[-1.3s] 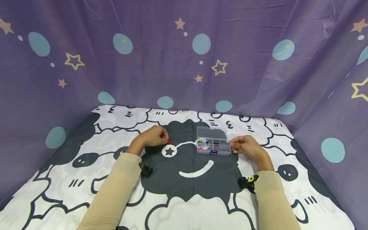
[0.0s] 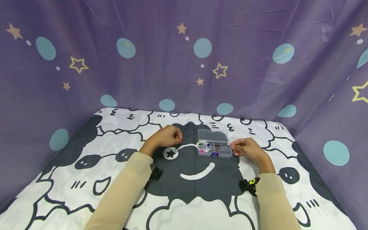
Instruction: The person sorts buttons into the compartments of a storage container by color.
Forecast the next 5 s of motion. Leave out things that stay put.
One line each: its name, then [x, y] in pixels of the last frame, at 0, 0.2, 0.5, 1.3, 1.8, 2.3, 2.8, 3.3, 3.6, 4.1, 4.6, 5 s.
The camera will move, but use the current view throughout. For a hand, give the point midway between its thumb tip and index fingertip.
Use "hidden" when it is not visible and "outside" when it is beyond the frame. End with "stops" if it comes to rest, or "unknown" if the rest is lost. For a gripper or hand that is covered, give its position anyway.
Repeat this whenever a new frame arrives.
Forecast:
small red button: [182, 140] [187, 140] [195, 140] [216, 144] [218, 146] [217, 152] stops
left hand: [177, 141] [182, 140] [191, 141] [209, 144] [213, 146] [204, 143] [185, 141] [168, 144] [167, 145] [164, 146] [161, 145] [164, 143]

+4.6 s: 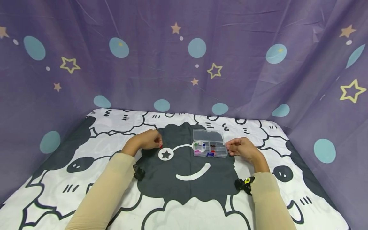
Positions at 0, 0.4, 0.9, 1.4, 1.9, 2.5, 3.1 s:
small red button: [160, 145] [164, 143] [174, 137] [187, 137] [197, 139] [210, 143] [213, 147]
left hand: [156, 146] [159, 143] [170, 137] [182, 138] [193, 139] [205, 143] [209, 145]

